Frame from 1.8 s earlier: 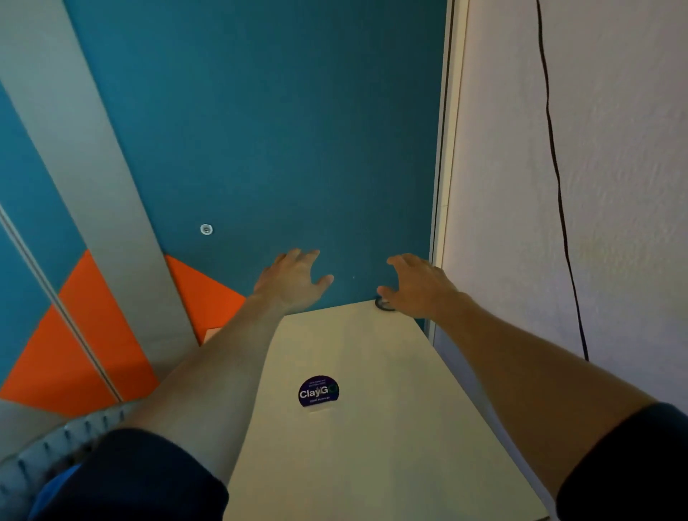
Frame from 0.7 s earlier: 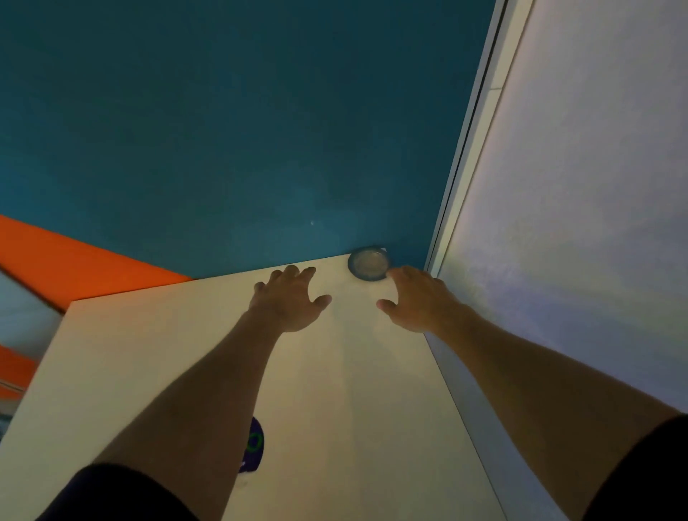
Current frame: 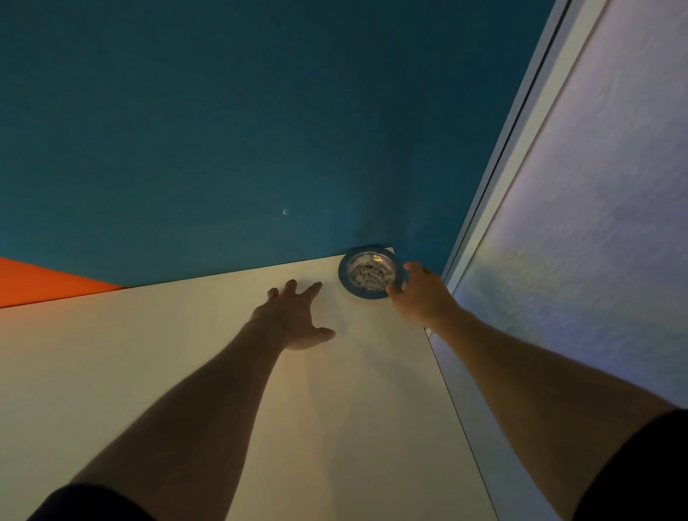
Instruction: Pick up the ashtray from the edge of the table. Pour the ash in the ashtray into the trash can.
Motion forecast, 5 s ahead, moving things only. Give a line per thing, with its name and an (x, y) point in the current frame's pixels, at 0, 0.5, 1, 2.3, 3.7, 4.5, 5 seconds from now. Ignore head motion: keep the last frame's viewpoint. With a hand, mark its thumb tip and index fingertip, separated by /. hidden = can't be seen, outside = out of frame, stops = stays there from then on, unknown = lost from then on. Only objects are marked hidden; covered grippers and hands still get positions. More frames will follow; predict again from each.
round metal ashtray: (370, 272) (371, 273) (371, 273) (197, 313) outside outside outside
left hand: (334, 333)/(317, 281) (338, 335)/(326, 284) (338, 335)/(326, 285) (144, 340)/(151, 331) outside outside outside
right hand: (387, 285)/(403, 268) (401, 274)/(406, 280) (399, 278)/(398, 281) (241, 315)/(230, 312) outside outside outside

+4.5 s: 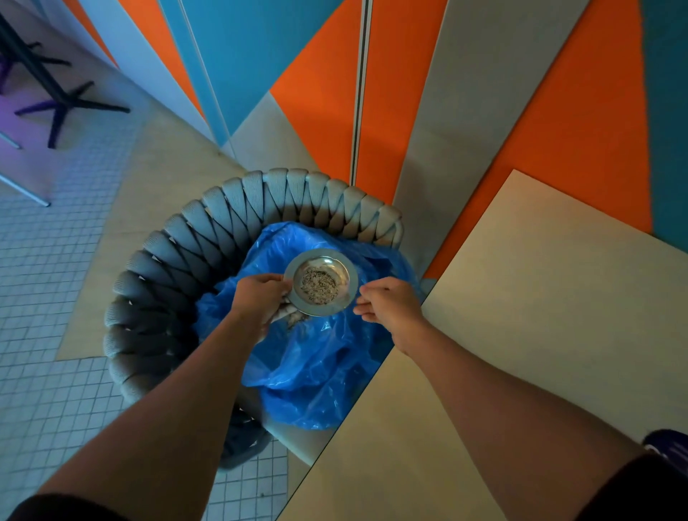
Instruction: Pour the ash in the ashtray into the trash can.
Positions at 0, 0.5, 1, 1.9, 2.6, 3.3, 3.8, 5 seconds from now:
round metal ashtray: (321, 283) (298, 278) (279, 275) (275, 274) (278, 281) (281, 283) (286, 285) (290, 298)
left hand: (289, 283)/(294, 284) (268, 279)/(274, 279) (259, 279)/(257, 280) (259, 282)/(258, 283) (264, 289)/(266, 292) (267, 295)/(268, 299) (273, 299)/(272, 303) (273, 310)/(277, 308)
right hand: (363, 289)/(361, 291) (354, 331)/(365, 334) stops

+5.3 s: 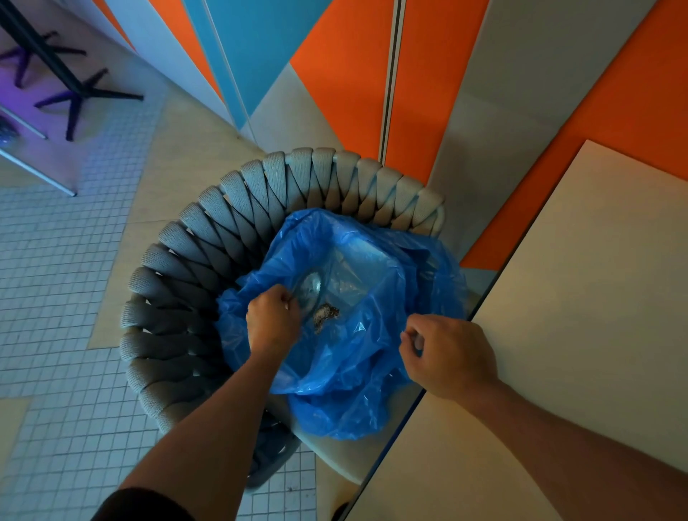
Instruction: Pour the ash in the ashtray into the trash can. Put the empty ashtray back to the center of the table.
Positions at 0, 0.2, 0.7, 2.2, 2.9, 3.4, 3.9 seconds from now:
round metal ashtray: (308, 294) (302, 291) (311, 288) (308, 301) (314, 307) (364, 333) (524, 490)
left hand: (289, 299)/(291, 301) (282, 298)/(283, 298) (297, 296)/(297, 302) (290, 297)/(294, 301) (286, 297)/(294, 307) (324, 328)/(330, 329) (465, 480)/(477, 481)
right hand: (402, 336)/(416, 347) (401, 335)/(416, 347) (401, 336)/(417, 347) (402, 335)/(418, 346) (396, 335)/(411, 341) (421, 352)/(424, 344) outside/(581, 514)

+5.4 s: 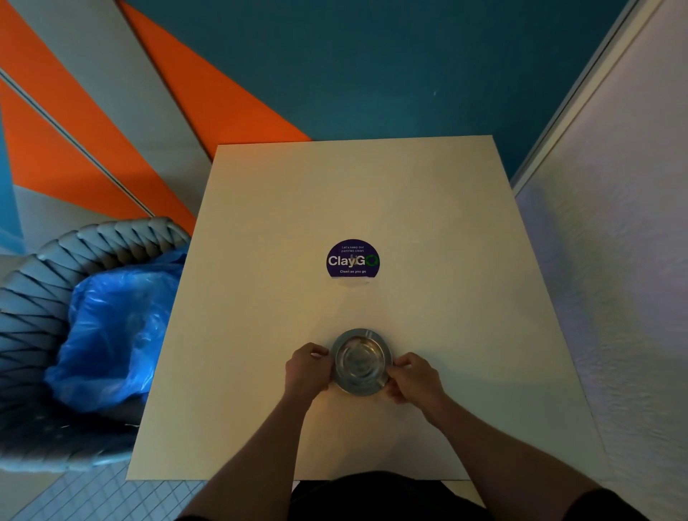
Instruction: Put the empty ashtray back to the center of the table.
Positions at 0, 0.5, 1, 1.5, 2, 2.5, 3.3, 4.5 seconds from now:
round metal ashtray: (361, 362) (359, 360) (357, 359) (358, 356) (355, 356) (356, 357) (356, 339) (353, 259)
left hand: (327, 360)/(330, 356) (331, 372)/(331, 373) (325, 355)/(321, 367) (329, 355)/(329, 354) (331, 374)/(328, 377) (324, 361)/(327, 362) (323, 342)/(325, 339) (327, 260)/(328, 257)
right hand: (390, 370)/(391, 369) (387, 356)/(384, 357) (386, 345)/(387, 349) (385, 358)/(382, 361) (381, 342)/(377, 340) (389, 361)/(384, 358) (385, 338)/(381, 337) (381, 258)/(375, 256)

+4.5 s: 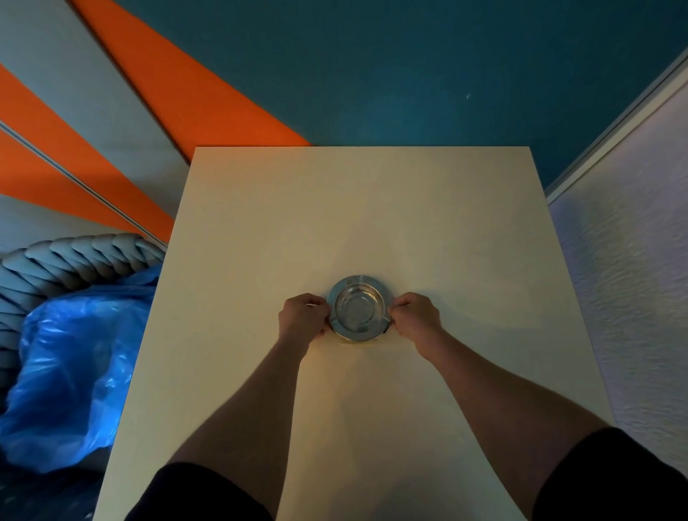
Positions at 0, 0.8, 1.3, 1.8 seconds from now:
left hand: (327, 308)/(328, 306) (327, 309)/(329, 306) (319, 302)/(321, 304) (323, 322)/(314, 292)
right hand: (393, 310)/(387, 308) (394, 310)/(387, 309) (398, 306)/(393, 306) (401, 332)/(406, 301)

